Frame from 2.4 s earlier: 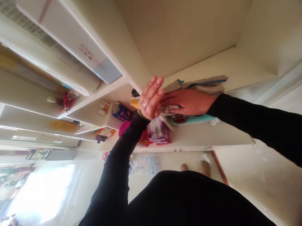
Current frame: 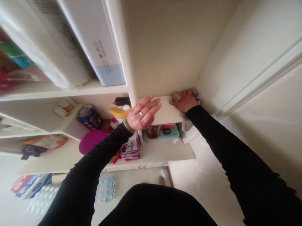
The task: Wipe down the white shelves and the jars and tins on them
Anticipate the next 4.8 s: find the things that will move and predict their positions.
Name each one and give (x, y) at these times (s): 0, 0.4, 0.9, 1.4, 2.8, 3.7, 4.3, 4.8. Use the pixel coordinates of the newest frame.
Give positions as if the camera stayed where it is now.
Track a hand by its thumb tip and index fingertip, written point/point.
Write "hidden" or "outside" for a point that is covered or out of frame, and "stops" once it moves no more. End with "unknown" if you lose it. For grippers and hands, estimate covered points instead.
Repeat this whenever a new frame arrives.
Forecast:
grey cleaning cloth with blue trim: (185, 95) (183, 97) (193, 111) (184, 105) (185, 102) (195, 103) (223, 49) (190, 96)
right hand: (173, 100)/(181, 96) (173, 100)/(182, 97) (182, 113)/(189, 109) (175, 106)/(183, 100) (179, 102)/(185, 94) (192, 97)/(190, 94) (219, 38)/(228, 26) (195, 101)/(192, 98)

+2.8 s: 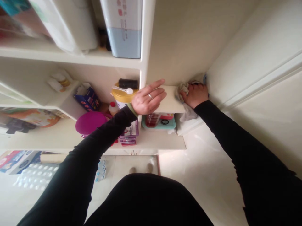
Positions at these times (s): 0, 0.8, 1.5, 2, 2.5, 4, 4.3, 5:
grey cleaning cloth with blue trim: (188, 93) (198, 96) (241, 38) (194, 88) (200, 128) (185, 103) (189, 105) (197, 111)
left hand: (162, 101)/(166, 95) (161, 100)/(168, 95) (159, 100)/(168, 95) (162, 97)/(166, 94) (164, 99)/(163, 95) (154, 96)/(157, 90) stops
right hand: (183, 92)/(190, 85) (196, 89)/(194, 85) (243, 22)/(254, 11) (198, 92)/(195, 90) (207, 119)/(201, 111) (184, 109)/(184, 100) (183, 111)/(184, 102) (194, 114)/(193, 105)

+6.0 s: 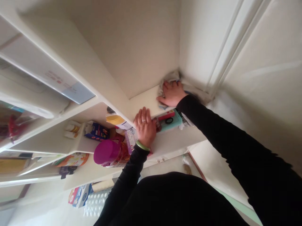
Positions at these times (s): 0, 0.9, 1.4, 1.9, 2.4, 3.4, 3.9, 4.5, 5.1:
grey cleaning cloth with blue trim: (170, 83) (180, 95) (181, 101) (186, 96) (179, 96) (156, 114) (139, 121) (187, 95) (167, 108)
left hand: (154, 119)/(149, 109) (154, 121)/(149, 109) (157, 121)/(150, 108) (156, 122)/(150, 108) (162, 123)/(148, 108) (164, 137)/(162, 128) (159, 148)/(164, 150) (142, 147)/(137, 137) (145, 129)/(126, 122)
right hand: (156, 98)/(161, 86) (170, 104)/(175, 88) (163, 92)/(169, 83) (175, 109)/(180, 93) (161, 94)/(167, 84) (134, 121)/(132, 111) (143, 138)/(134, 135) (190, 77)/(185, 68) (143, 103)/(140, 98)

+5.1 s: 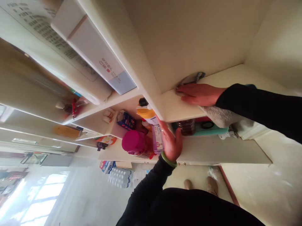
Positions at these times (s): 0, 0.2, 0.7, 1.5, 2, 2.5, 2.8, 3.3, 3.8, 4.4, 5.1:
grey cleaning cloth with blue trim: (212, 108) (201, 109) (197, 118) (194, 129) (210, 171) (220, 151) (178, 112) (167, 101) (179, 131) (217, 107) (182, 112)
left hand: (177, 129)/(158, 116) (180, 129)/(158, 117) (180, 130)/(159, 115) (174, 136)/(158, 121) (194, 161)/(189, 154) (196, 151)/(190, 143) (166, 126)/(161, 124) (164, 125)/(163, 123) stops
right hand: (180, 97)/(176, 91) (169, 98)/(164, 94) (169, 106)/(164, 102) (193, 112)/(185, 111) (203, 165)/(195, 153) (235, 159)/(214, 129) (175, 119)/(180, 116) (169, 105)/(170, 105) (176, 135)/(177, 131) (221, 116)/(217, 112) (189, 119)/(184, 119)

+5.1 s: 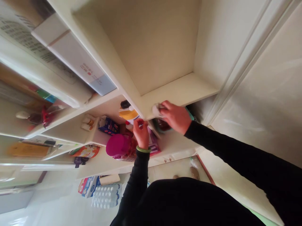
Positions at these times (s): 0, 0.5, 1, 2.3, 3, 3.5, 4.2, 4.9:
grey cleaning cloth with blue trim: (158, 110) (215, 93) (215, 120) (214, 100) (242, 35) (206, 117) (214, 125) (152, 123)
right hand: (164, 114)/(161, 115) (213, 100)/(209, 98) (212, 118)/(216, 112) (209, 106)/(213, 100) (226, 55)/(262, 24) (207, 118)/(214, 111) (215, 124)/(218, 117) (150, 127)/(151, 116)

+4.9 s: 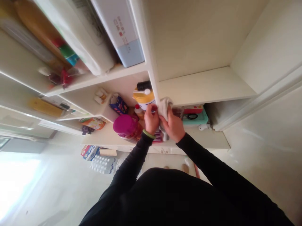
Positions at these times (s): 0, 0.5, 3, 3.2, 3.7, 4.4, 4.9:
grey cleaning cloth with blue trim: (165, 112) (165, 113) (162, 84) (163, 91) (212, 80) (200, 77) (240, 94)
left hand: (157, 109)/(157, 108) (156, 113)/(158, 109) (155, 111)/(157, 101) stops
right hand: (161, 115)/(165, 104) (162, 120)/(165, 111) (161, 89)/(162, 86) (162, 98)/(164, 96) (208, 78)/(213, 84) (193, 77)/(198, 78) (230, 87)/(239, 92)

